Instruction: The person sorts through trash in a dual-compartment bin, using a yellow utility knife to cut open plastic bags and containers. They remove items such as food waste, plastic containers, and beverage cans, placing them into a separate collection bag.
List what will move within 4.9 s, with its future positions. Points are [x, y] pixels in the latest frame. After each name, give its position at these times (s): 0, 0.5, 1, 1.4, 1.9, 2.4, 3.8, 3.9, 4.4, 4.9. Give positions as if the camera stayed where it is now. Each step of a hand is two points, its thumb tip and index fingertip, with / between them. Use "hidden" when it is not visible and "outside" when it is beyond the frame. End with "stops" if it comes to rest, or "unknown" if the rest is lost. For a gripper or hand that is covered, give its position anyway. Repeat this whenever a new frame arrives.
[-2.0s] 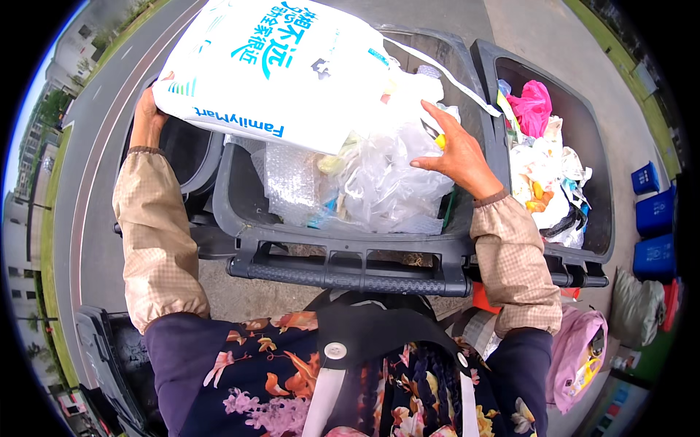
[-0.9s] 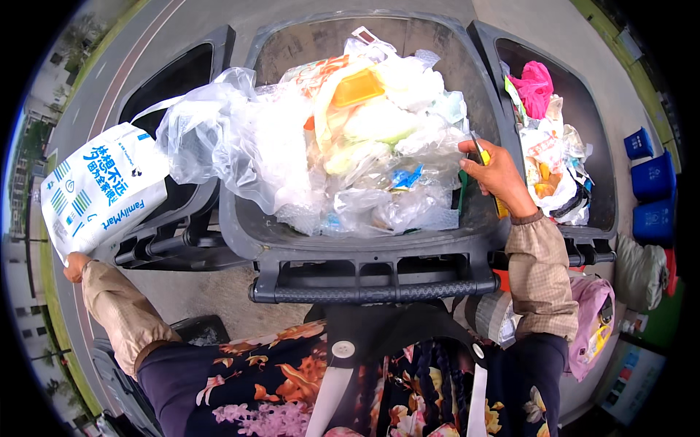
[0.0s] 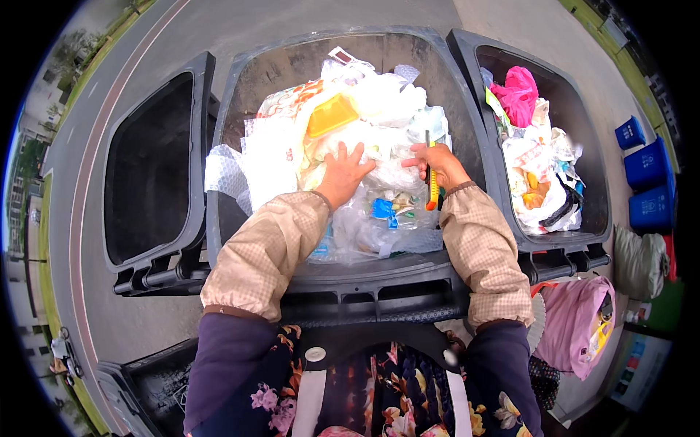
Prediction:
yellow utility knife: [431, 177] [438, 159] [439, 167] [427, 169] [424, 161] [420, 167] [535, 335] [544, 326] [522, 301] [426, 190]
crumpled translucent plastic bag: [366, 158] [340, 143] [146, 133] [181, 168] stops
orange plastic tray with clear round lid: [330, 115] [330, 115] [330, 115] [330, 115] [309, 86] [350, 115] [513, 331] stops
beige plastic bag with orange print: [301, 115] [301, 115] [301, 115] [301, 115] [301, 115] [301, 115] [316, 133] [320, 139] [317, 148] [380, 198]
left hand: [351, 180]/[370, 162] [290, 171]/[295, 145] [132, 163]/[121, 150] [255, 144]/[252, 118] [305, 99]/[303, 71] [303, 101]/[307, 90] [328, 151]/[329, 124] [322, 110]/[303, 79] [301, 106]/[313, 102] [358, 143]/[372, 125]
right hand: [417, 152]/[413, 152] [436, 130]/[432, 126] [430, 135]/[426, 133] [414, 144]/[411, 141] [408, 139]/[405, 134] [402, 122]/[389, 121] [553, 317]/[550, 314] [564, 304]/[562, 299] [518, 268]/[519, 253] [427, 196]/[424, 176]

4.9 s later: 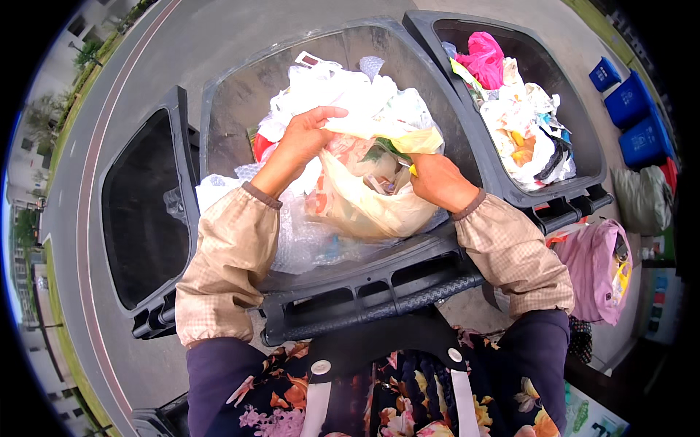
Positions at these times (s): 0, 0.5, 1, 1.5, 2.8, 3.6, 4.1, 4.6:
yellow utility knife: [412, 168] [438, 164] [414, 142] [418, 134] [599, 264] [584, 243] [601, 183] [539, 274]
beige plastic bag with orange print: [370, 186] [366, 189] [372, 177] [388, 184] stops
green Heineken can: hidden hidden [387, 152] [403, 154] [610, 243] [558, 243] hidden hidden
green Heineken can: hidden hidden hidden [387, 130] hidden [363, 112] [593, 151] [533, 250]
left hand: [336, 138]/[346, 118] [322, 243]/[331, 238] [345, 162]/[346, 142] [377, 145]/[384, 111] [356, 153]/[371, 135] [380, 113]/[353, 88] [555, 150]/[552, 110] [300, 160]/[314, 147]
right hand: [415, 174]/[408, 156] [422, 149]/[416, 139] [402, 146]/[399, 144] [409, 139]/[410, 137] [613, 249]/[612, 248] [584, 225]/[585, 217] [592, 156]/[592, 151] [538, 252]/[539, 258]

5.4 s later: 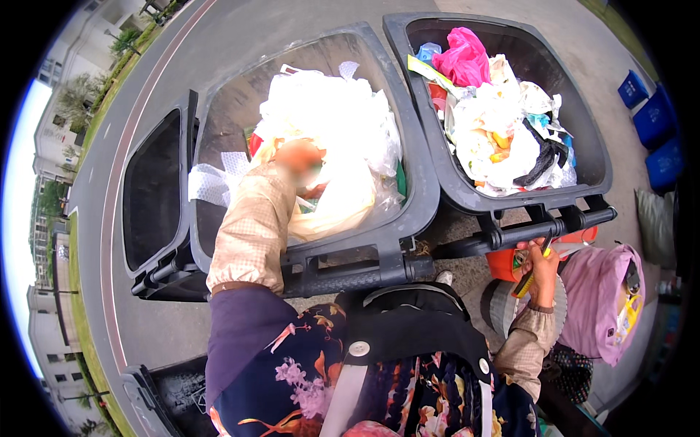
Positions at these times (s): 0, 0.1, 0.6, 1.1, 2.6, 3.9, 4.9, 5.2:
yellow utility knife: [532, 271] [530, 279] [523, 272] [500, 242] [516, 285] [510, 300] [562, 229] [561, 268]
green Heineken can: hidden hidden [293, 179] [292, 186] [520, 262] hidden hidden hidden
green Heineken can: hidden hidden hidden hidden hidden [287, 185] [502, 87] [505, 164]
left hand: [311, 176]/[310, 168] [305, 168]/[306, 167] [300, 184]/[295, 166] [294, 194]/[297, 181] [312, 181]/[312, 177] [278, 202]/[274, 180] [503, 117]/[492, 75] [489, 167]/[513, 155]
right hand: [532, 239]/[531, 241] [530, 248]/[527, 245] [517, 243]/[514, 241] [477, 225]/[468, 223] [521, 267]/[523, 265] [511, 278]/[511, 273] [574, 193]/[567, 183] [572, 242]/[567, 234]

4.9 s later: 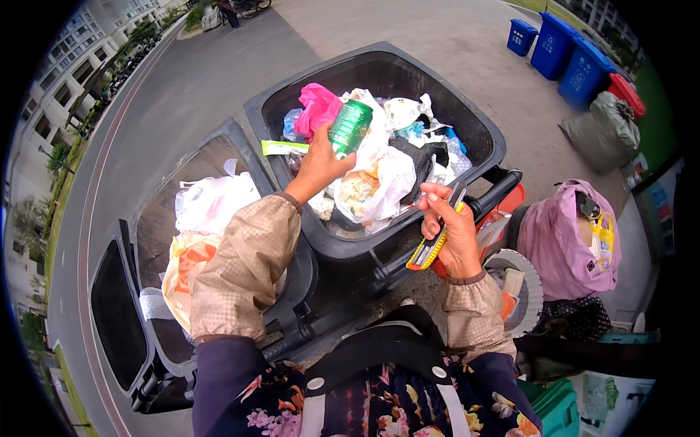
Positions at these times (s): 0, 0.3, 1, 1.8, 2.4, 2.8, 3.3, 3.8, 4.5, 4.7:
yellow utility knife: [437, 235] [470, 263] [428, 203] [500, 288] [481, 277] [444, 286] [400, 290] [252, 268] [270, 211] [272, 215]
green Heineken can: [349, 127] [393, 188] [389, 176] [496, 259] [460, 261] stops
green Heineken can: [213, 310] [213, 310] [213, 310] [213, 310] [213, 310] [241, 303] [194, 304] [183, 265] [210, 224] [223, 230]
crumpled white tissue: hidden hidden hidden hidden hidden hidden hidden hidden [190, 203] [210, 207]
left hand: [353, 157]/[330, 124] [375, 201]/[392, 178] [390, 189]/[390, 179] [458, 186]/[453, 168] [217, 305]/[217, 296] [244, 313]/[237, 286] [206, 300]/[202, 286] [188, 255]/[195, 250] [222, 229]/[224, 214] [241, 238]/[233, 220]
right hand: [433, 196]/[425, 189] [470, 233]/[463, 228] [403, 176]/[401, 179] [497, 265]/[499, 269] [466, 277]/[467, 274] [430, 289]/[431, 283] [376, 297]/[371, 284] [220, 265]/[222, 253] [237, 219]/[236, 191] [243, 225]/[238, 203]

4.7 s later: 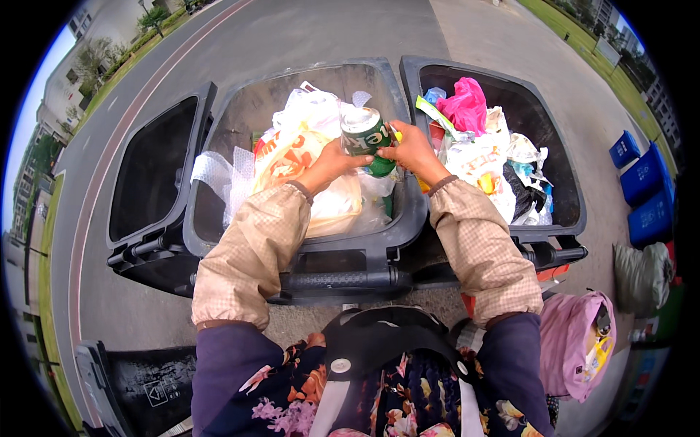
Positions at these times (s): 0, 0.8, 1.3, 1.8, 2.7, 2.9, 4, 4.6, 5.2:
yellow utility knife: [410, 158] [383, 153] [385, 153] [391, 152] [532, 335] [503, 335] [353, 246] [342, 170] [344, 168]
green Heineken can: [369, 140] [367, 156] [367, 155] [364, 154] [550, 313] [516, 314] hidden hidden hidden
crumpled white tissue: [357, 115] [348, 140] [358, 142] [352, 141] [369, 165] [359, 177] hidden hidden hidden
clear greasy food container: hidden hidden hidden hidden hidden hidden [318, 220] [313, 208] [314, 207]
left hand: [371, 158]/[365, 140] [364, 169]/[357, 128] [366, 164]/[358, 134] [348, 163]/[332, 115] [369, 183]/[375, 179] [362, 192]/[360, 188] [300, 182]/[301, 176] [292, 179]/[292, 167] [292, 183]/[298, 173]
right hand: [379, 150]/[384, 129] [371, 166]/[373, 148] [374, 163]/[377, 147] [377, 161]/[383, 151] [550, 316]/[550, 319] [516, 315]/[518, 322] [345, 241]/[333, 221] [324, 169]/[314, 157] [332, 167]/[307, 151]

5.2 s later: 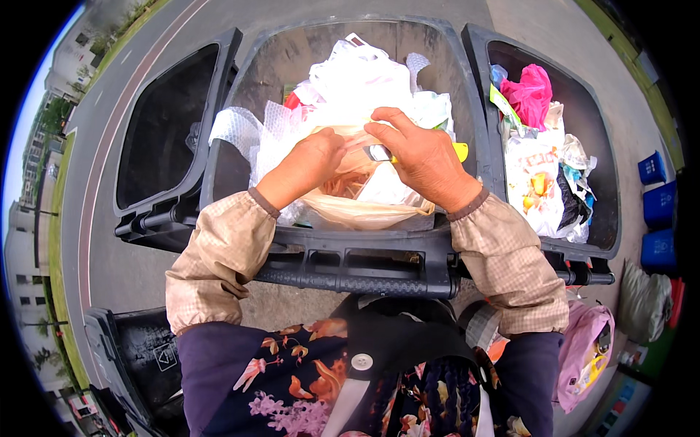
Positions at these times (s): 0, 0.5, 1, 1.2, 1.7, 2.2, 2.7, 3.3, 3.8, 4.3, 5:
yellow utility knife: [416, 153] [459, 142] [535, 204] [542, 211] [548, 214] [540, 229] [569, 256] [504, 373] [476, 365] [486, 356] [432, 168]
beige plastic bag with orange print: [366, 186] [366, 186] [366, 186] [366, 186] [366, 186] [366, 186] [366, 186] [366, 186] [366, 186] [340, 181] [358, 176]
clear rectangular plastic lid: [355, 142] [397, 117] [492, 158] [502, 169] [511, 176] [521, 179] [575, 211] [538, 366] hidden hidden hidden
clear greasy food container: [352, 175] [354, 167] [332, 182] [345, 159] [312, 179] [303, 120] [499, 145] [522, 351] [509, 341] hidden hidden
left hand: [341, 155]/[349, 143] [339, 162]/[337, 147] [332, 176]/[318, 163] [314, 150]/[323, 136] [292, 177]/[301, 167] [276, 125]/[281, 115] [569, 172]/[554, 163] [544, 365]/[562, 347] [397, 201]/[429, 164] [296, 231]/[307, 219] [328, 256]/[336, 246]
right hand: [398, 147]/[372, 125] [432, 141]/[440, 130] [527, 172]/[530, 178] [534, 179]/[537, 185] [541, 182]/[544, 188] [552, 191]/[553, 191] [587, 236]/[584, 236] [524, 378]/[520, 373] [488, 353]/[484, 354] [504, 333]/[501, 332] [424, 183]/[429, 172]

